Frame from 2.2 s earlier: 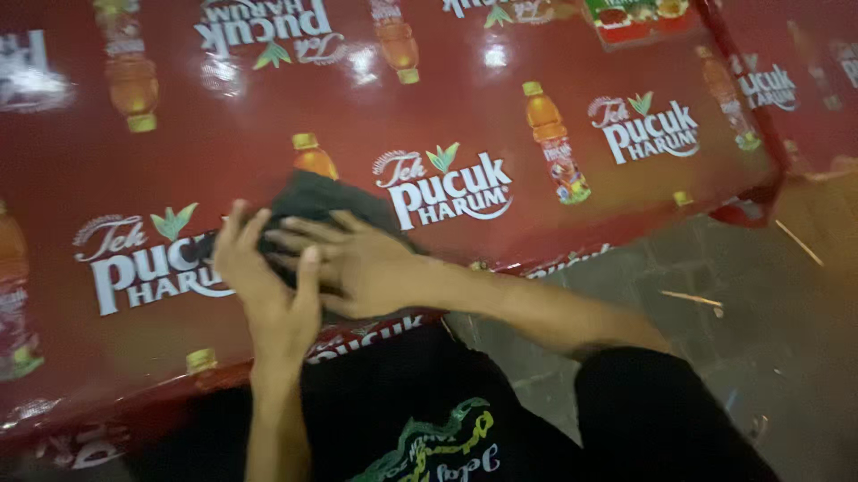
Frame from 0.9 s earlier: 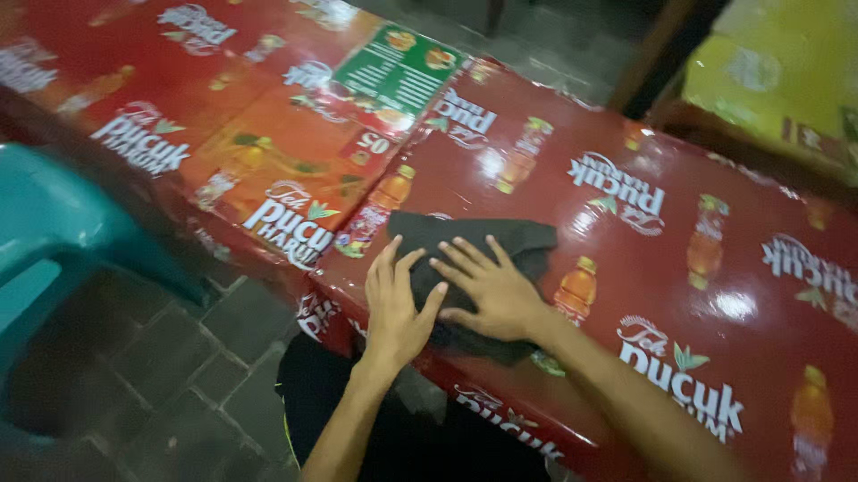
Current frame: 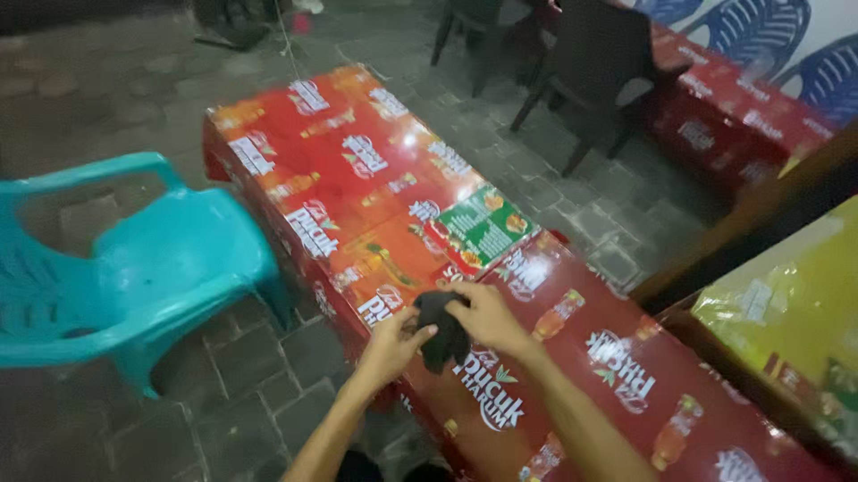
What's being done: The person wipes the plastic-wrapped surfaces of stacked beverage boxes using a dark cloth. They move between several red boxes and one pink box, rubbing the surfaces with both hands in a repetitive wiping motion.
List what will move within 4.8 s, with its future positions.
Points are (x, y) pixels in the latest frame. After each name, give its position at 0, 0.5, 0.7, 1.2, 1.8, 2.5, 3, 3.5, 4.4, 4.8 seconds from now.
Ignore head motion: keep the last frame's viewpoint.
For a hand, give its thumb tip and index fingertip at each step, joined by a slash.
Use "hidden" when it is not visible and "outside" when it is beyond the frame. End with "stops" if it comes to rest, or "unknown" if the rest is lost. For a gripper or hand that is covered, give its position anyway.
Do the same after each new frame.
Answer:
dark cloth: (440, 328) (437, 408) (413, 450) outside outside hidden hidden hidden outside outside
left hand: (433, 331)/(426, 317) (382, 382)/(378, 361) (344, 435)/(342, 421) outside outside unknown
right hand: (449, 303)/(440, 290) (472, 404)/(466, 376) (453, 458)/(447, 419) outside outside unknown

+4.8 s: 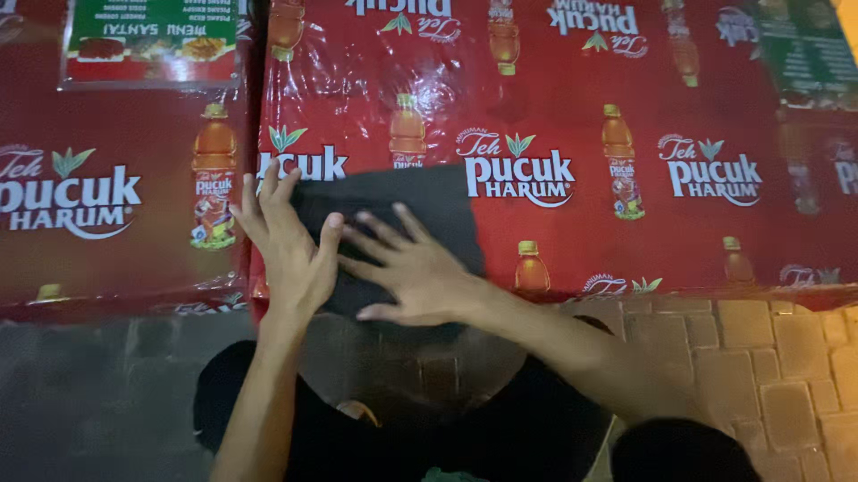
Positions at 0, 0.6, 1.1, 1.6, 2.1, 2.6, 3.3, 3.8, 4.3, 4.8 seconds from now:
dark cloth: (386, 241) (372, 217) (517, 96) (457, 94) (416, 144) (364, 177) (625, 159) (414, 219) (376, 199) (379, 113)
left hand: (340, 216)/(294, 172) (348, 208)/(302, 164) (356, 211)/(307, 165) (325, 208)/(265, 153) (346, 229)/(291, 165) (328, 221)/(266, 160) (384, 230)/(352, 175) (375, 228)/(329, 169) (367, 223)/(318, 165) (367, 220)/(312, 162)
right hand: (361, 318)/(338, 256) (354, 286)/(336, 221) (438, 110)/(469, 49) (408, 119)/(411, 60) (387, 182)/(376, 131) (348, 219)/(317, 168) (567, 164)/(592, 113) (420, 284)/(383, 228) (358, 274)/(329, 215) (318, 162)/(315, 99)

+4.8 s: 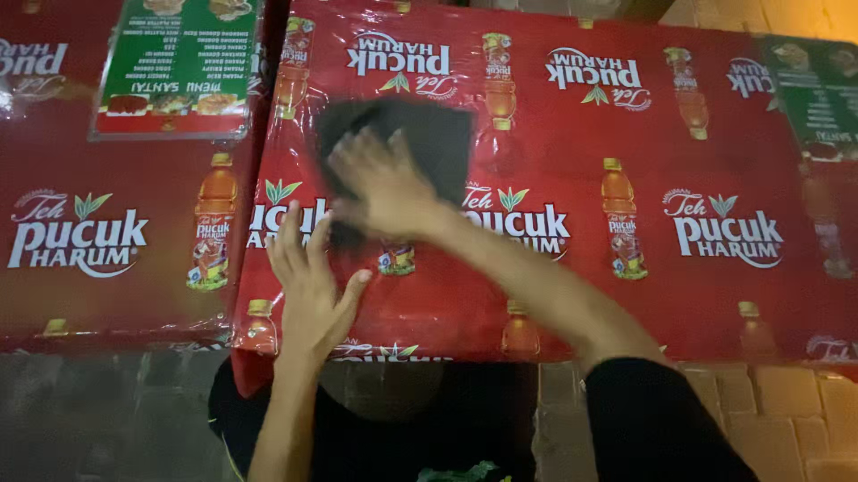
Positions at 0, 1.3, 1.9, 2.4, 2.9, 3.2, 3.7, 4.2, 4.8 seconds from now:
dark cloth: (394, 163) (424, 127) (427, 84) (366, 123) (349, 219) (328, 169) (482, 278) (545, 319) (603, 328)
left hand: (374, 269)/(326, 213) (382, 274)/(344, 219) (327, 249)/(290, 211) (317, 249)/(295, 210) (310, 246)/(285, 206) (319, 247)/(291, 206) (320, 258)/(291, 219) (578, 333)/(582, 273) (672, 307)/(678, 262)
right hand: (334, 209)/(336, 151) (348, 164)/(370, 106) (364, 102)/(385, 56) (316, 149)/(316, 92) (348, 267)/(318, 215) (291, 230)/(267, 166) (443, 319)/(438, 264) (522, 365)/(530, 299) (534, 374)/(557, 309)

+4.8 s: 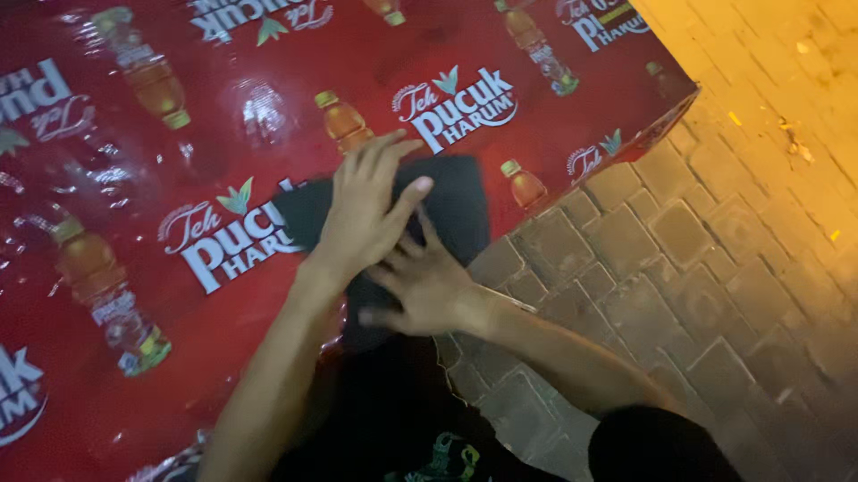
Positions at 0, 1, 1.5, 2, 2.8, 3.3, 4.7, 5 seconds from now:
dark cloth: (402, 234) (513, 69) (396, 149) (330, 238) (400, 41) (333, 191) (201, 46) (151, 142)
left hand: (427, 184)/(412, 140) (348, 161)/(355, 144) (328, 156)/(339, 138) (313, 155)/(321, 139) (342, 162)/(324, 138) (287, 187)/(271, 147) (123, 136)/(70, 87) outside
right hand: (369, 313)/(354, 244) (444, 63)/(485, 11) (400, 176)/(392, 150) (340, 248)/(311, 217) (353, 65)/(362, 7) (332, 270)/(280, 221) (155, 76)/(134, 13) (150, 232)/(103, 168)

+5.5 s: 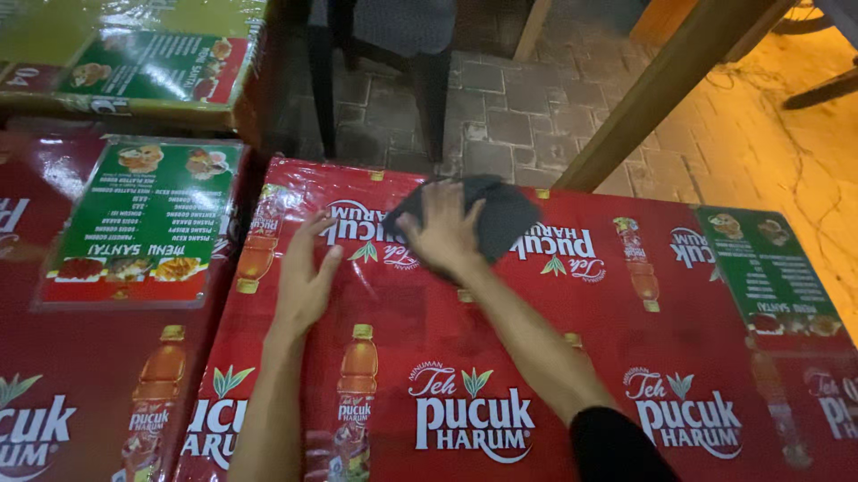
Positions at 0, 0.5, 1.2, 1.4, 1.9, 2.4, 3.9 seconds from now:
dark cloth: (463, 225) (424, 208) (328, 246) (347, 218) (561, 316) (473, 405) (700, 297)
left hand: (337, 249)/(329, 222) (315, 245)/(305, 219) (279, 240)/(276, 225) (303, 243)/(296, 228) (434, 296)/(434, 278) (556, 278)/(555, 261) (541, 289)/(539, 274)
right hand: (394, 219)/(428, 178) (367, 199)/(394, 159) (303, 317)/(278, 274) (308, 246)/(301, 199) (525, 338)/(531, 293) outside/(420, 433) (639, 284)/(686, 263)

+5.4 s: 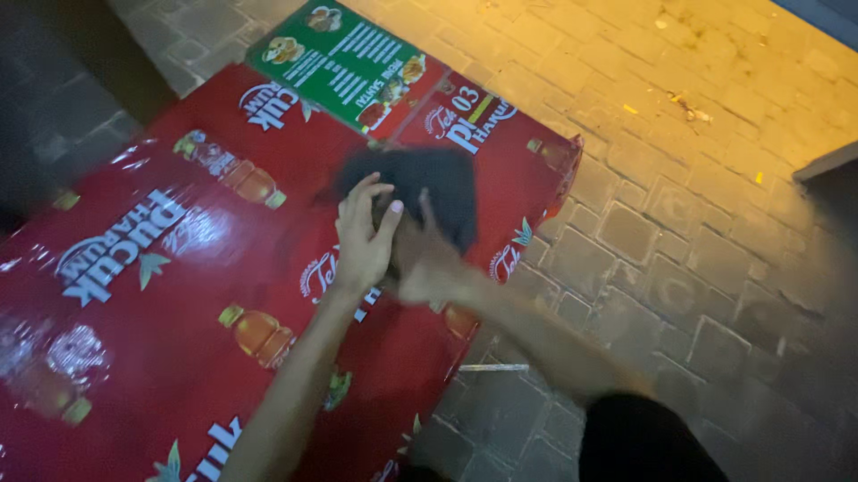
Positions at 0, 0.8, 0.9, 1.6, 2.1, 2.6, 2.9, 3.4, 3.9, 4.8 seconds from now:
dark cloth: (413, 208) (468, 217) (489, 160) (229, 203) (53, 444) outside outside outside outside (152, 469)
left hand: (398, 207)/(388, 187) (385, 248)/(376, 219) (364, 264)/(350, 230) (156, 393)/(128, 354) outside outside outside outside outside outside
right hand: (381, 279)/(370, 217) (423, 238)/(435, 188) (431, 175)/(458, 130) (179, 286)/(158, 215) outside outside outside outside outside outside

